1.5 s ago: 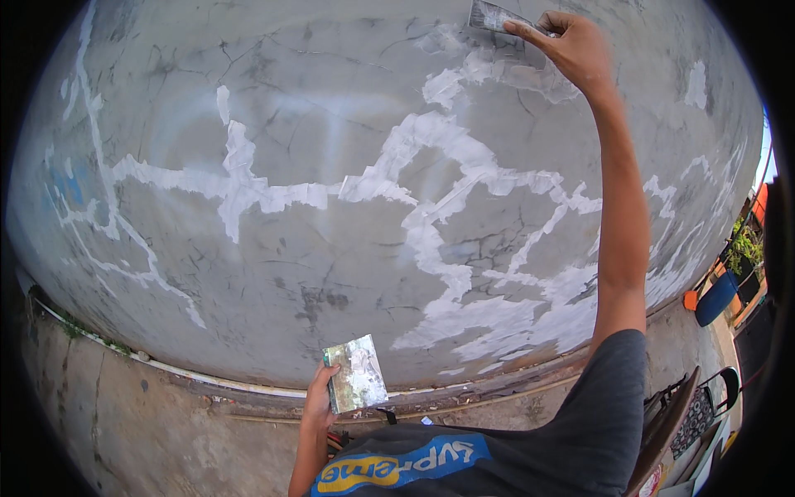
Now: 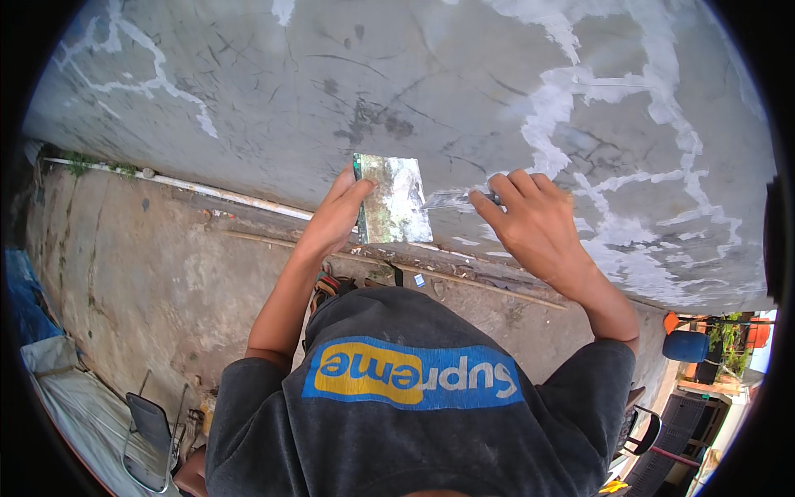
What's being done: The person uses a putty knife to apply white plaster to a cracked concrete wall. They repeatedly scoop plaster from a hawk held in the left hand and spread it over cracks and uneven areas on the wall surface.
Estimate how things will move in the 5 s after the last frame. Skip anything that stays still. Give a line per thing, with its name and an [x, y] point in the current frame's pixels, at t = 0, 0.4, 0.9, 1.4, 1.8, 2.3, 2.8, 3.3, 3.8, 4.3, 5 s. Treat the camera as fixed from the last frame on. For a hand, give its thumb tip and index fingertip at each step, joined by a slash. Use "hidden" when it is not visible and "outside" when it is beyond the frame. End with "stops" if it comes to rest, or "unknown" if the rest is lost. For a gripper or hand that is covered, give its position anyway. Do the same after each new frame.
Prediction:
metal putty knife with wooden handle: [466, 199] [468, 224] [722, 156] hidden hidden hidden hidden hidden hidden [659, 40] outside
plaster-stained square metal hawk: [393, 199] [389, 205] [367, 204] [379, 214] [374, 211] [379, 211] [381, 212] [377, 210] [376, 208] [357, 205] [318, 182]
left hand: [372, 181]/[378, 163] [372, 189]/[376, 171] [349, 192]/[356, 178] [361, 202]/[367, 186] [358, 198]/[363, 185] [361, 198]/[367, 185] [362, 197]/[369, 184] [358, 195]/[365, 180] [358, 193]/[367, 179] [341, 189]/[352, 179] [306, 163]/[319, 157]
right hand: [504, 218]/[481, 194] [503, 233]/[493, 219] [720, 183]/[705, 130] unknown

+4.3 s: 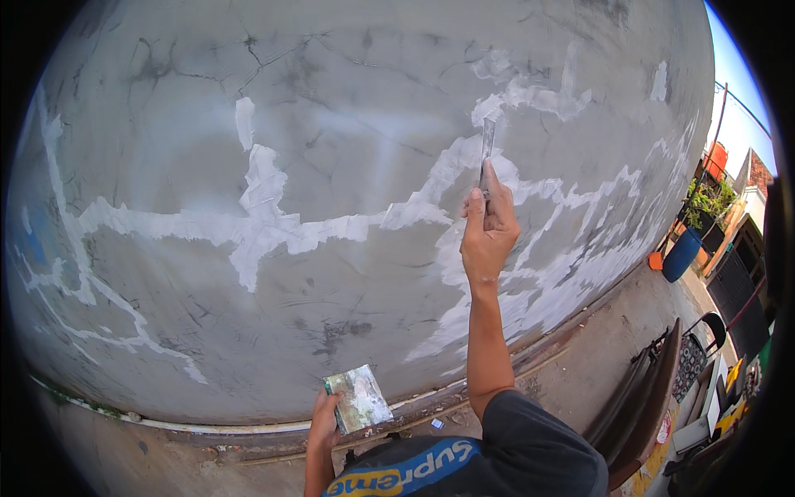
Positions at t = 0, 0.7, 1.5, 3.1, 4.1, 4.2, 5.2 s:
metal putty knife with wooden handle: [486, 162] [438, 159] [455, 149] [476, 148] [493, 129] [508, 136] [485, 109]
plaster-stained square metal hawk: [358, 399] [319, 397] [318, 400] [328, 406] [333, 402] [336, 400] [387, 409]
left hand: [339, 395]/[341, 383] [301, 387]/[307, 378] [302, 389]/[309, 380] [313, 394]/[322, 383] [316, 391]/[324, 381] [320, 390]/[327, 379] [368, 408]/[367, 394]
right hand: [472, 192]/[486, 161] [423, 188]/[438, 150] [440, 173]/[455, 143] [463, 185]/[470, 152] [525, 173]/[494, 138] [534, 177]/[506, 144] [525, 133]/[493, 120]

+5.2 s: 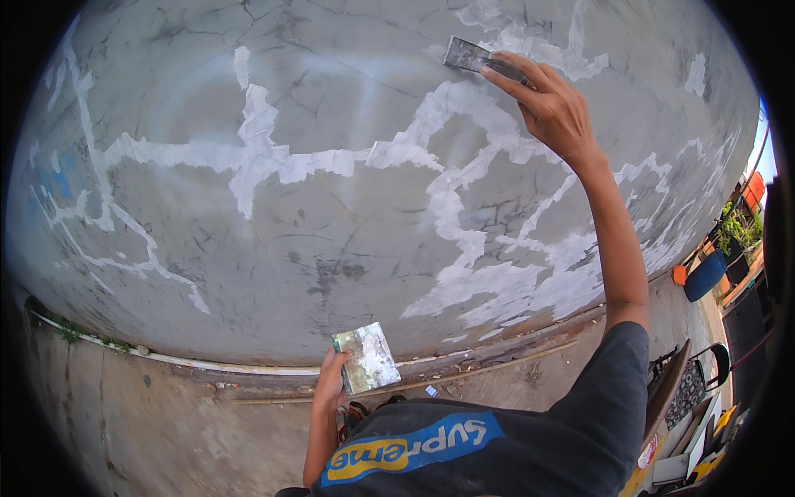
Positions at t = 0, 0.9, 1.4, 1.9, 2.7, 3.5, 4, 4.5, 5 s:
metal putty knife with wooden handle: [484, 61] [477, 54] [501, 57] [408, 279] [303, 301] [324, 349] [297, 316] [321, 46] [308, 37]
plaster-stained square metal hawk: [366, 358] [396, 355] [388, 355] [338, 336] [271, 332] [277, 347] [273, 351] [284, 357] [283, 354]
left hand: [347, 353]/[351, 339] [376, 351]/[378, 337] [369, 350]/[369, 335] [334, 345]/[315, 327] [262, 334]/[271, 318] [266, 344]/[277, 331] [256, 346]/[272, 340] [266, 352]/[281, 347] [265, 348]/[280, 346]
right hand: [530, 89]/[490, 71] [529, 69]/[491, 62] [542, 79]/[508, 66] [433, 282]/[409, 270] [336, 301]/[309, 295] [338, 339]/[327, 342] [307, 320]/[297, 308] [347, 88]/[313, 50] [339, 80]/[298, 43]

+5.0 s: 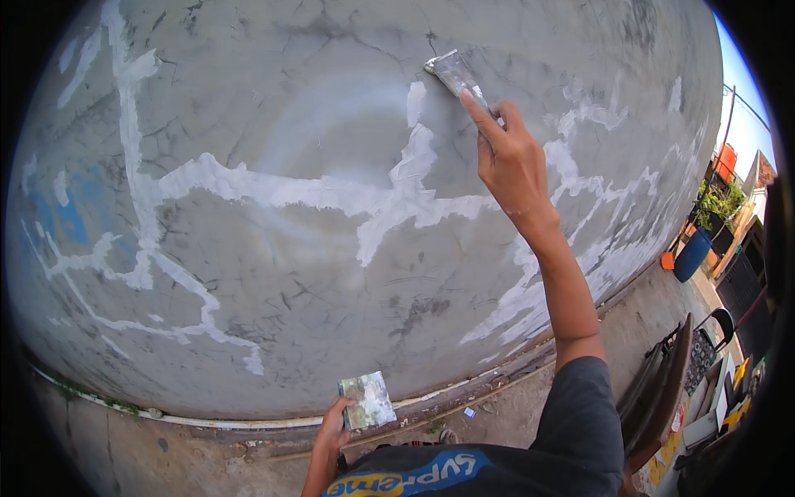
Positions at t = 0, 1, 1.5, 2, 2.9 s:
metal putty knife with wooden handle: [466, 88] [454, 96] [439, 103] [466, 87] [478, 66]
right hand: [488, 133]/[465, 94] [466, 136]/[449, 103] [472, 138]/[442, 104] [516, 110]/[471, 88] [516, 108]/[486, 73]

